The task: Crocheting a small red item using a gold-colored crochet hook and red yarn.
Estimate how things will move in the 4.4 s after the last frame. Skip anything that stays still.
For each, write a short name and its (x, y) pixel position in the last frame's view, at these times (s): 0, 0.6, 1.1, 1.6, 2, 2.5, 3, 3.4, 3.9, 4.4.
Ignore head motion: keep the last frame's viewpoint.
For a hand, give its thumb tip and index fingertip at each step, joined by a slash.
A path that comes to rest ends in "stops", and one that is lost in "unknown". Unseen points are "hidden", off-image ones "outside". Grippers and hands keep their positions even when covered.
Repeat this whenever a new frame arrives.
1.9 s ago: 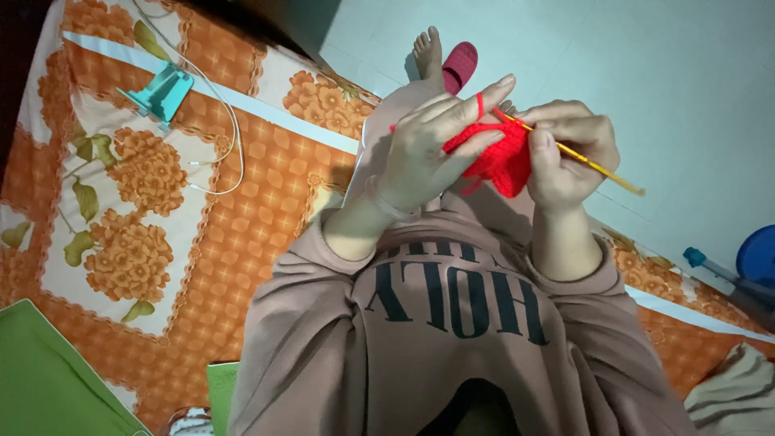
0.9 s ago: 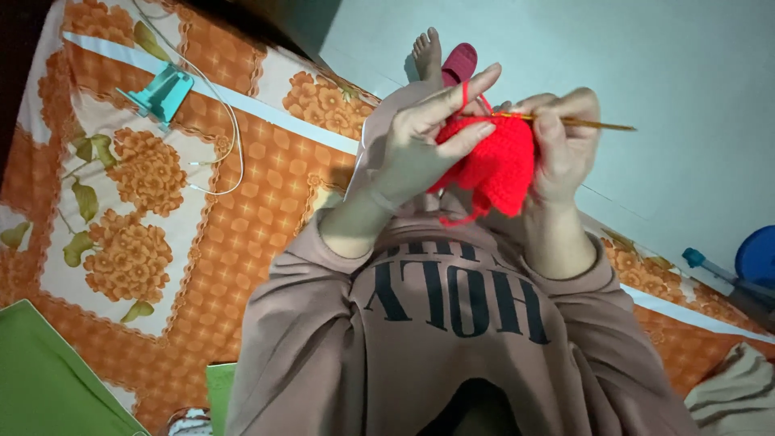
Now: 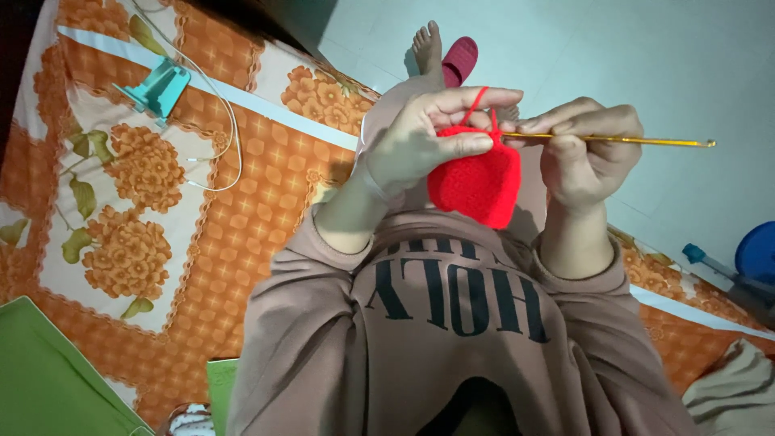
gold crochet hook: (605, 139) (572, 125) (565, 140) (581, 112) (587, 112) (603, 118) (591, 153) (569, 170) (572, 149) (589, 132)
red crocheted piece with yarn: (476, 179) (487, 157) (495, 168) (506, 169) (506, 167) (507, 168) (502, 162) (497, 147) (495, 161) (496, 160)
left hand: (492, 140)/(514, 94) (506, 131)/(519, 84) (509, 129)/(523, 86) (494, 132)/(517, 88) (487, 123)/(506, 90) (485, 129)/(501, 92) (481, 121)/(512, 97) (493, 124)/(488, 94) (500, 126)/(507, 71) (481, 110)/(499, 87)
right hand: (559, 135)/(540, 131) (548, 123)/(547, 124) (520, 133)/(531, 125) (547, 119)/(551, 116) (551, 116)/(558, 115) (554, 119)/(563, 115) (534, 133)/(544, 130) (529, 133)/(524, 127) (549, 135)/(551, 134) (556, 130)/(549, 124)

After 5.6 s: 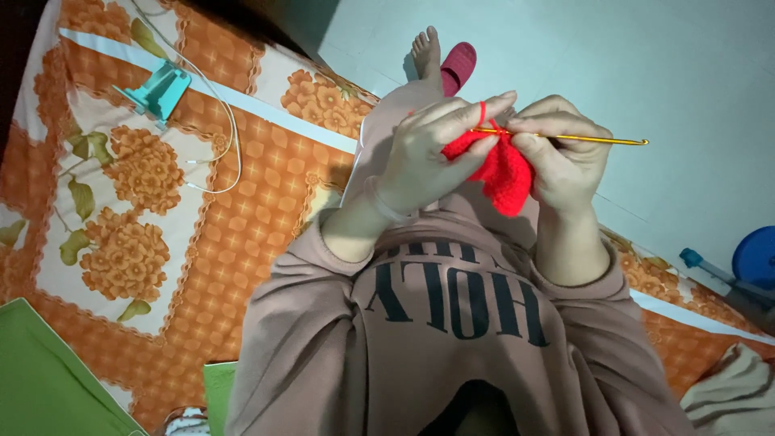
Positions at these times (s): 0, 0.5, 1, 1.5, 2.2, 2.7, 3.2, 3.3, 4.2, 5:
gold crochet hook: (561, 137) (562, 126) (564, 128) (577, 139) (579, 150) (596, 171) (603, 149) (603, 140) (562, 139) (575, 122)
red crocheted piece with yarn: (499, 167) (502, 174) (508, 174) (511, 165) (485, 172) (471, 183) (457, 203) (459, 202) (500, 177) (504, 178)
left hand: (492, 137)/(505, 102) (460, 139)/(485, 128) (495, 160)/(483, 108) (511, 159)/(518, 135) (499, 141)/(496, 62) (491, 144)/(507, 85) (488, 165)/(523, 120) (488, 164)/(523, 120) (495, 143)/(507, 86) (487, 136)/(507, 92)
right hand: (514, 134)/(517, 125) (535, 130)/(521, 127) (533, 133)/(521, 129) (556, 124)/(550, 112) (543, 145)/(534, 135) (541, 153)/(539, 147) (550, 153)/(541, 153) (552, 144)/(543, 144) (527, 138)/(529, 133) (543, 131)/(541, 128)

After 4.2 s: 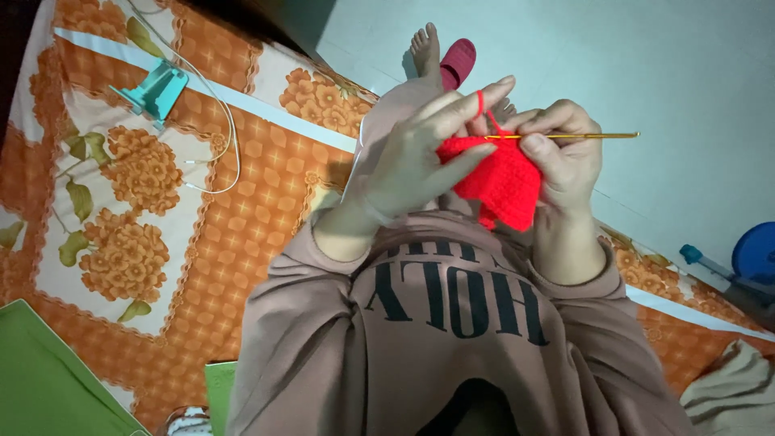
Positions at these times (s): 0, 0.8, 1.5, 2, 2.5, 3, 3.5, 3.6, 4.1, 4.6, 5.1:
gold crochet hook: (562, 137) (575, 120) (588, 132) (569, 168) (575, 174) (564, 132) (558, 144) (572, 144) (578, 162) (580, 145) (585, 139)
red crocheted piece with yarn: (499, 177) (503, 178) (502, 174) (496, 160) (485, 167) (503, 173) (498, 171) (502, 168) (495, 166) (500, 173) (511, 161)
left hand: (494, 142)/(506, 85) (486, 135)/(505, 91) (476, 136)/(481, 97) (489, 133)/(501, 91) (485, 128)/(502, 84) (493, 123)/(515, 102) (502, 143)/(515, 104) (503, 145)/(514, 106) (506, 151)/(527, 114) (513, 158)/(516, 97) (506, 134)/(524, 105)
right hand: (526, 137)/(528, 131) (542, 130)/(541, 126) (541, 134)/(547, 127) (521, 139)/(526, 138) (532, 151)/(528, 153) (539, 131)/(535, 132) (520, 138)/(523, 128) (526, 137)/(528, 127) (532, 144)/(529, 142) (546, 141)/(536, 134) (542, 115)/(544, 104)

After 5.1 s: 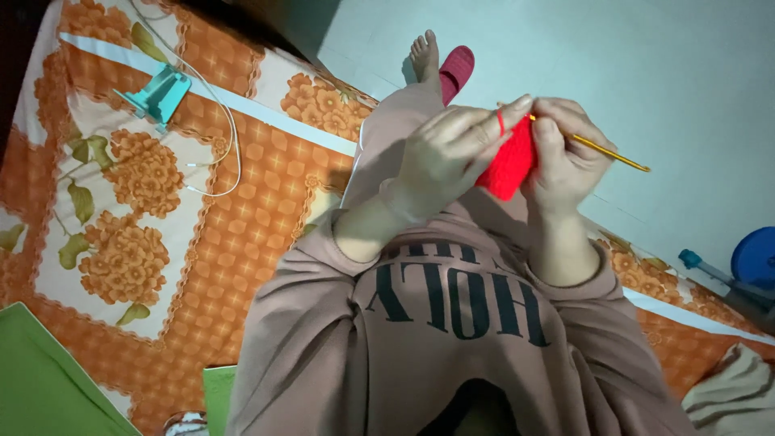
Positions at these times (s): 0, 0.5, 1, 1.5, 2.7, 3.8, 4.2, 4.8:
gold crochet hook: (581, 140) (558, 130) (557, 137) (565, 154) (559, 136) (570, 125) (566, 126) (588, 121)
red crocheted piece with yarn: (509, 162) (492, 165) (492, 172) (483, 168) (483, 169) (492, 178) stops
left hand: (504, 135)/(521, 107) (479, 132)/(493, 91) (504, 160)/(500, 83) (496, 142)/(494, 81) (504, 146)/(512, 90) (487, 153)/(506, 98) (492, 169)/(508, 97) (484, 144)/(500, 95)
right hand: (539, 118)/(541, 107) (543, 127)/(528, 119) (536, 135)/(525, 128) (530, 146)/(525, 138) (524, 134)/(521, 128) (545, 126)/(534, 128) (538, 127)/(529, 130) (547, 125)/(541, 129)

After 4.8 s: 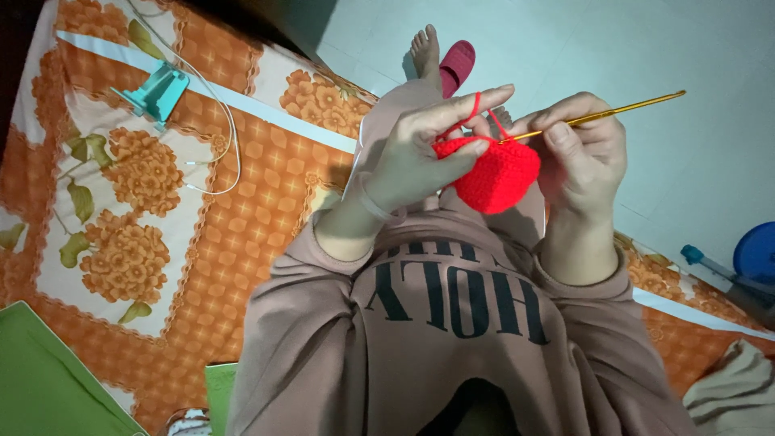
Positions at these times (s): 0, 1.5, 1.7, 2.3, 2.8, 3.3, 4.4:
gold crochet hook: (591, 117) (560, 166) (583, 175) (577, 132) (572, 133) (562, 139) (595, 161)
red crocheted piece with yarn: (494, 173) (486, 176) (480, 163) (503, 163) (510, 156) (491, 167) (471, 181)
left hand: (485, 141)/(502, 91) (502, 136)/(511, 80) (481, 127)/(500, 85) (502, 138)/(518, 101) (501, 141)/(522, 120) (483, 129)/(491, 82) (489, 143)/(508, 78)
right hand: (549, 122)/(543, 126) (536, 149)/(528, 148) (546, 156)/(532, 152) (550, 126)/(539, 122) (545, 111)/(544, 102) (537, 135)/(531, 127) (541, 148)/(536, 145)

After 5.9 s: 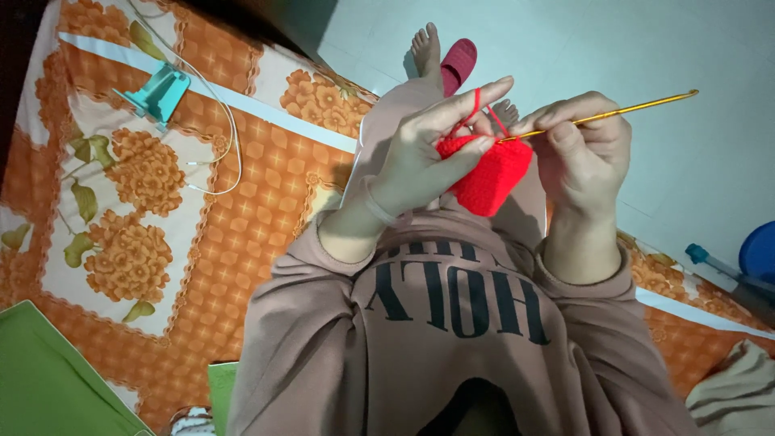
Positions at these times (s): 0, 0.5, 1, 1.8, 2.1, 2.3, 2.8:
gold crochet hook: (596, 117) (602, 113) (571, 112) (576, 105) (583, 105) (588, 106) (597, 113)

